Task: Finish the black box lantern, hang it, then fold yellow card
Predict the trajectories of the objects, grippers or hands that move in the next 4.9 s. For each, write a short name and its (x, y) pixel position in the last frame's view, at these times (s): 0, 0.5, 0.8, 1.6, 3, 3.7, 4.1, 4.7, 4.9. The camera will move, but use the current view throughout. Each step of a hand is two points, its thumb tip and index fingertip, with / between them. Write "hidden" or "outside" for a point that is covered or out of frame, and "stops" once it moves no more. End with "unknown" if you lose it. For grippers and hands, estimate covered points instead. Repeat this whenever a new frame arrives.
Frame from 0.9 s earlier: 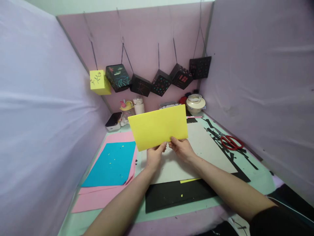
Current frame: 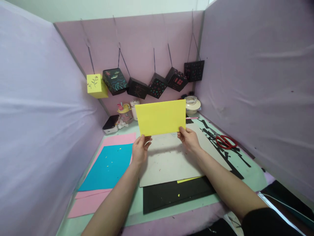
yellow card sheet: (161, 118) (162, 126) (163, 127) (155, 127) (160, 137) (162, 140) (162, 137) (155, 133) (147, 122)
left hand: (145, 135)/(147, 136) (160, 141)/(161, 143) (163, 144)/(162, 145) (153, 138)/(151, 139) (145, 137)/(147, 139) (153, 144)/(155, 140) (146, 138)/(148, 137) (136, 133)/(138, 133) (132, 131)/(134, 130)
right hand: (180, 127)/(179, 130) (166, 141)/(165, 141) (164, 143)/(166, 145) (179, 128)/(179, 129) (176, 133)/(175, 136) (176, 135)/(176, 137) (181, 130)/(182, 132) (188, 125)/(188, 128) (178, 132)/(176, 131)

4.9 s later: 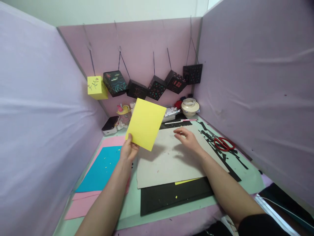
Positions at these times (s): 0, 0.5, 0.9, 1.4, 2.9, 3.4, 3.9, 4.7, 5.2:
yellow card sheet: (146, 123) (164, 132) (172, 134) (171, 135) (154, 137) (160, 139) (160, 138) (170, 144) (165, 136)
left hand: (131, 133)/(133, 131) (147, 139)/(143, 133) (163, 155)/(158, 136) (159, 148)/(158, 138) (143, 139)/(148, 137) (152, 141)/(158, 139) (152, 141)/(157, 139) (156, 158)/(161, 141) (162, 148)/(163, 141)
right hand: (176, 134)/(174, 132) (175, 133)/(172, 136) (178, 131)/(177, 133) (178, 131)/(176, 132) (169, 150)/(166, 151) (169, 144)/(165, 142) (167, 156)/(162, 145) (167, 149)/(164, 145) (165, 146)/(164, 139)

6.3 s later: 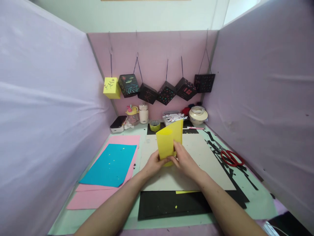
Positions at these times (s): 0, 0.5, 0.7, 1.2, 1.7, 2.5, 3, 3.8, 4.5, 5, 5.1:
yellow card sheet: (169, 141) (169, 140) (170, 141) (169, 141) (169, 141) (170, 143) (170, 143) (170, 143) (168, 141) (155, 137) (152, 136)
left hand: (171, 158)/(171, 150) (172, 158)/(170, 149) (172, 159)/(170, 150) (172, 158)/(172, 150) (172, 157)/(171, 151) (174, 158)/(172, 151) (172, 158)/(172, 152) (172, 156)/(172, 151) (171, 155)/(170, 151) (161, 145)/(158, 140) (157, 143)/(153, 138)
right hand: (171, 156)/(169, 139) (172, 154)/(168, 141) (172, 153)/(172, 137) (172, 155)/(171, 139) (172, 155)/(170, 143) (172, 153)/(170, 148) (172, 154)/(169, 149) (172, 154)/(170, 148) (172, 154)/(168, 147) (171, 156)/(169, 145) (172, 153)/(172, 146)

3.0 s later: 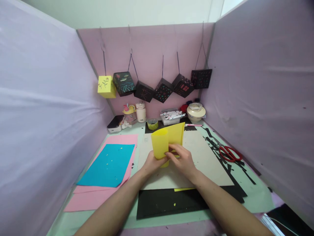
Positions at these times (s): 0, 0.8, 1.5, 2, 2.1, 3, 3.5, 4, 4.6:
yellow card sheet: (166, 141) (166, 141) (165, 140) (152, 135) (148, 135) (153, 138) (162, 140) (167, 146) (166, 147)
left hand: (170, 156)/(169, 150) (169, 154)/(169, 150) (168, 153)/(167, 149) (158, 144)/(154, 139) (153, 141)/(150, 137) (150, 140)/(149, 137) (145, 144)/(142, 137) (159, 153)/(160, 144) (173, 170)/(167, 149)
right hand: (168, 152)/(166, 147) (169, 152)/(167, 146) (169, 152)/(164, 146) (167, 154)/(165, 143) (169, 151)/(169, 144) (165, 148)/(164, 147) (176, 142)/(177, 139) (181, 146)/(184, 138) (181, 146)/(184, 139)

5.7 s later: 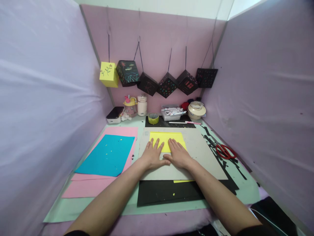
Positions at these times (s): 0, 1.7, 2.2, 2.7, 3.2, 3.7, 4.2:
yellow card sheet: (167, 142) (169, 142) (169, 143) (171, 139) (165, 133) (168, 137) (167, 144)
left hand: (170, 162)/(163, 143) (168, 154)/(157, 140) (165, 151)/(157, 140) (154, 134)/(149, 131) (154, 139)/(155, 135) (155, 139)/(149, 131) (174, 165)/(171, 148)
right hand: (163, 155)/(168, 140) (183, 136)/(184, 133) (187, 134)/(188, 132) (185, 137)/(188, 133) (182, 137)/(186, 130) (184, 136)/(184, 139) (183, 142)/(184, 138)

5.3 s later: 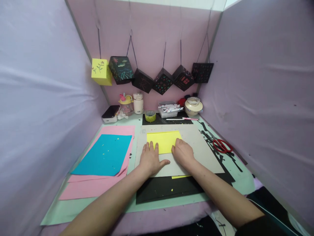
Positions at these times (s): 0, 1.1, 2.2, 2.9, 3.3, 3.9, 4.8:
yellow card sheet: (164, 142) (165, 141) (165, 142) (165, 142) (165, 143) (166, 136) (171, 126)
left hand: (170, 160)/(159, 143) (173, 160)/(167, 144) (169, 159)/(154, 142) (150, 136)/(144, 131) (156, 141)/(157, 141) (154, 139)/(154, 136) (152, 134)/(155, 133)
right hand: (176, 145)/(176, 145) (171, 145)/(169, 137) (175, 146)/(178, 144) (176, 144)/(179, 143) (177, 144)/(179, 142) (181, 135)/(181, 131) (186, 130)/(184, 129)

